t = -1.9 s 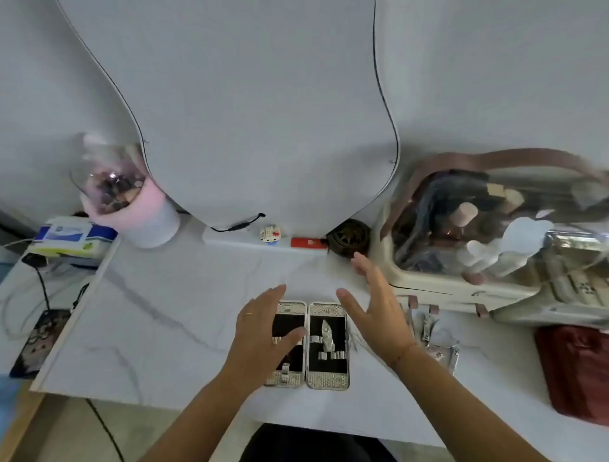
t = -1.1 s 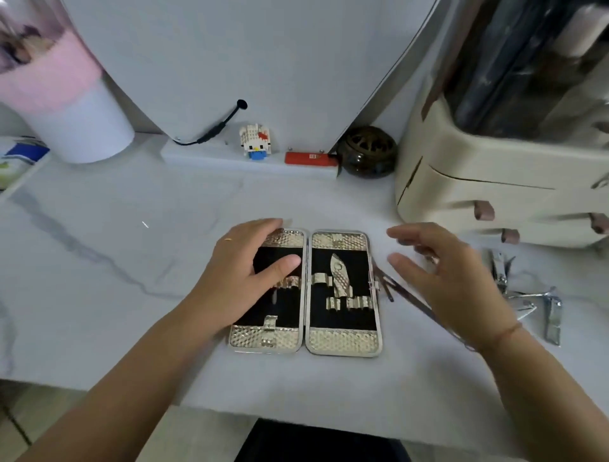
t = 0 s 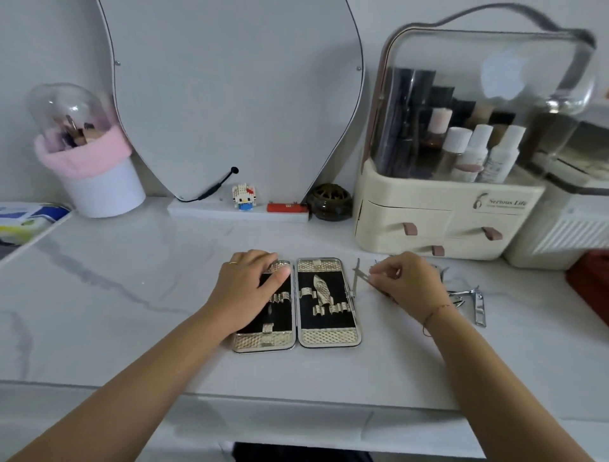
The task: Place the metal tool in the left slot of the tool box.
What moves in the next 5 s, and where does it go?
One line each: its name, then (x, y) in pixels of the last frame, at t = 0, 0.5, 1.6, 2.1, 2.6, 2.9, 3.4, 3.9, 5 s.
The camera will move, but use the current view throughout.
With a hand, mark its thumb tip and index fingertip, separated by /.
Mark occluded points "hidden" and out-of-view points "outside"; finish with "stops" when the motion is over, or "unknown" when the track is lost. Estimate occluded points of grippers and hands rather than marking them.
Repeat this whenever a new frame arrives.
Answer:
thin steel manicure pick: (356, 277) (367, 292) (383, 298) (278, 257) (249, 281) (249, 282) (248, 284) stops
left hand: (286, 267)/(280, 251) (275, 255)/(281, 256) (272, 253)/(278, 261) (253, 260)/(259, 255) (251, 257)/(253, 259) (250, 257)/(252, 258) (249, 255)/(248, 261) (252, 262)/(251, 263) (253, 262)/(251, 263)
right hand: (369, 274)/(368, 275) (354, 272)/(360, 264) (387, 297)/(389, 307) (276, 252)/(278, 229) (250, 264)/(253, 252) (251, 266)/(249, 260) (263, 257)/(251, 266) (260, 262)/(248, 265) (267, 263)/(249, 264)

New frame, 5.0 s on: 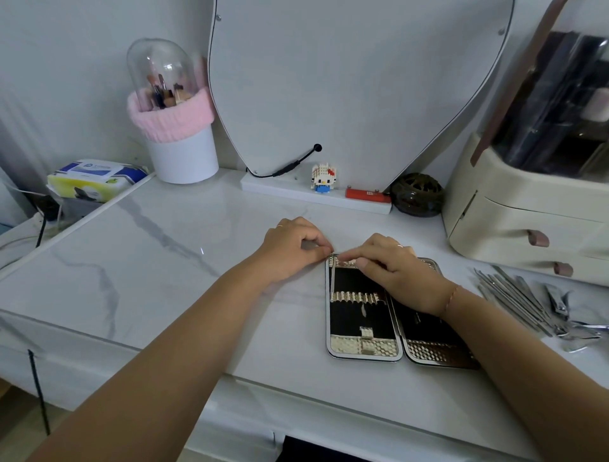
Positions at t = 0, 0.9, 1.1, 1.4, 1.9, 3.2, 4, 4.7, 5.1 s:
thin steel manicure pick: (333, 277) (332, 282) (331, 288) (332, 295) stops
flat tapered steel cuticle tool: (505, 317) (505, 317) (505, 317) (505, 317) (505, 317) (434, 271) (361, 276) (360, 288) (361, 292)
right hand: (354, 254)/(332, 252) (349, 250)/(327, 253) (347, 252)/(327, 258) (345, 258)/(327, 262) (452, 232)/(439, 227) (421, 260)/(418, 245) (354, 247)/(359, 244) (352, 264)/(354, 260) (356, 265)/(354, 261)

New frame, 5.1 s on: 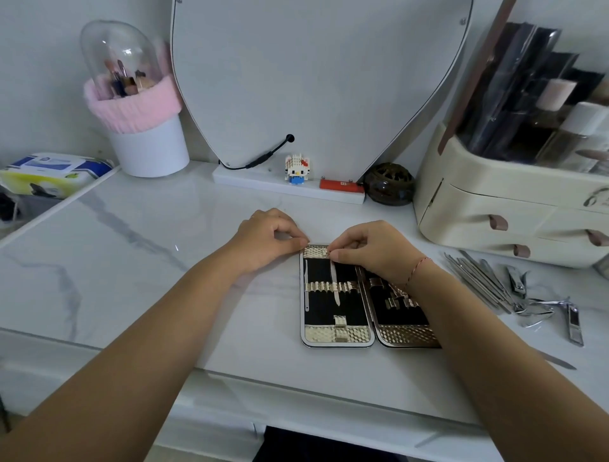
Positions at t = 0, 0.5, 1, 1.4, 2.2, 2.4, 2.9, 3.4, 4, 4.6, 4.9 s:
long steel nail file: (546, 357) (546, 357) (544, 367) (541, 368) (540, 371) (536, 370) (420, 282) (353, 243) (353, 281) stops
right hand: (329, 254)/(327, 251) (480, 330)/(487, 326) (472, 331)/(483, 334) (476, 332)/(486, 335) (476, 336)/(482, 336) (474, 337)/(484, 336) (401, 246)/(395, 251) (349, 221)/(350, 199) (343, 231)/(342, 239) (344, 235)/(344, 241) (339, 235)/(341, 241)

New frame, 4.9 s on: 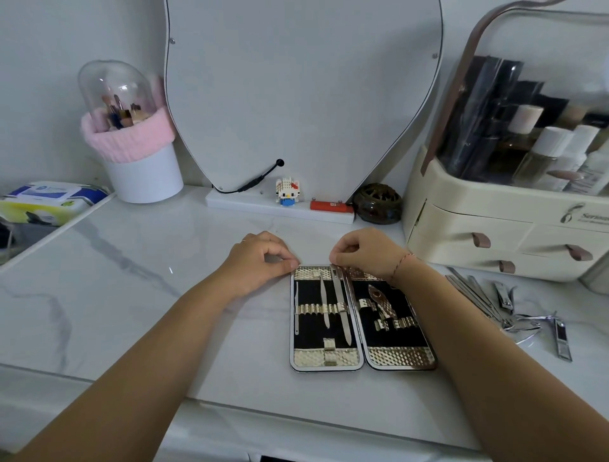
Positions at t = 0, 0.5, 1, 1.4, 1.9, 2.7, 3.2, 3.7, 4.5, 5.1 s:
long steel nail file: (342, 305) (344, 319) stops
slim steel ear pick: hidden hidden hidden (466, 311) (459, 314) (461, 322) (456, 319) (462, 380) (462, 376) (501, 426)
right hand: (330, 256)/(331, 261) (333, 268)/(334, 266) (449, 289)/(450, 289) (452, 296)/(457, 297) (440, 298)/(446, 304) (441, 298)/(448, 305) (472, 333)/(454, 322) (445, 370)/(460, 366) (449, 356)/(456, 366) (490, 415)/(548, 398)

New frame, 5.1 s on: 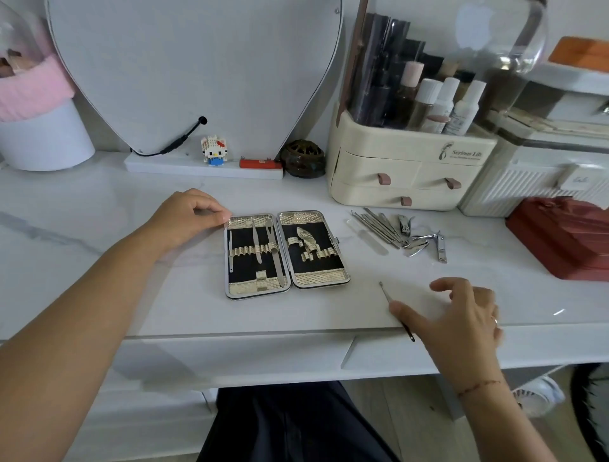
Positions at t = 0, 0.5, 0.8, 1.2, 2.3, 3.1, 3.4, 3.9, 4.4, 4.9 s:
slim steel ear pick: (397, 311) (396, 312) (400, 319) (362, 264) (227, 220) (238, 229) (238, 234) (239, 248) stops
left hand: (229, 216)/(233, 214) (229, 217)/(231, 216) (231, 217)/(235, 211) (232, 218)/(233, 214) (227, 187)/(229, 190) (231, 212)/(232, 212) (233, 214)/(231, 213) stops
right hand: (388, 304)/(427, 285) (395, 294)/(419, 317) (396, 306)/(407, 315) (372, 254)/(371, 243) (226, 197)/(225, 203) (234, 206)/(234, 201) (234, 211)/(231, 208) (241, 218)/(230, 221) (249, 227)/(227, 224) (348, 219)/(348, 218)

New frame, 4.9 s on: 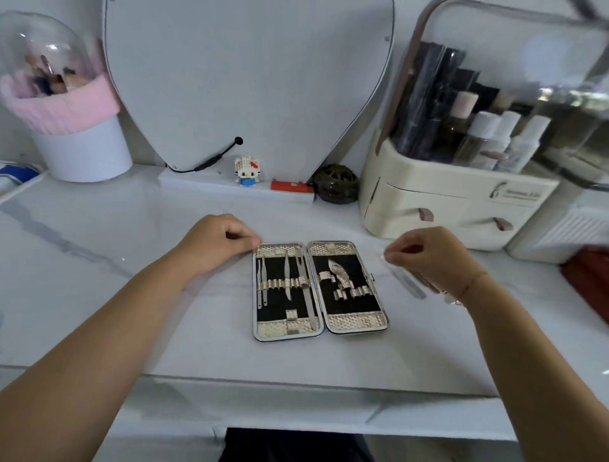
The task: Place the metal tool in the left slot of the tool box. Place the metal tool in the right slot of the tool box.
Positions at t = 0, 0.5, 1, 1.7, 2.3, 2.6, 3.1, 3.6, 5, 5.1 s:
translucent glass nail file: (406, 279) (413, 282) (338, 249) (326, 280) stops
thin steel needle tool: hidden hidden hidden hidden (402, 265) (400, 266) (397, 267) (398, 280) (297, 253) (298, 254)
right hand: (384, 256)/(384, 256) (401, 274)/(411, 284) (335, 241)/(332, 213) (317, 257)/(313, 251) (407, 264)/(406, 264) (403, 264)/(405, 266) (397, 265)/(413, 279) (398, 275)/(416, 279) (296, 236)/(291, 222) (299, 234)/(294, 222)

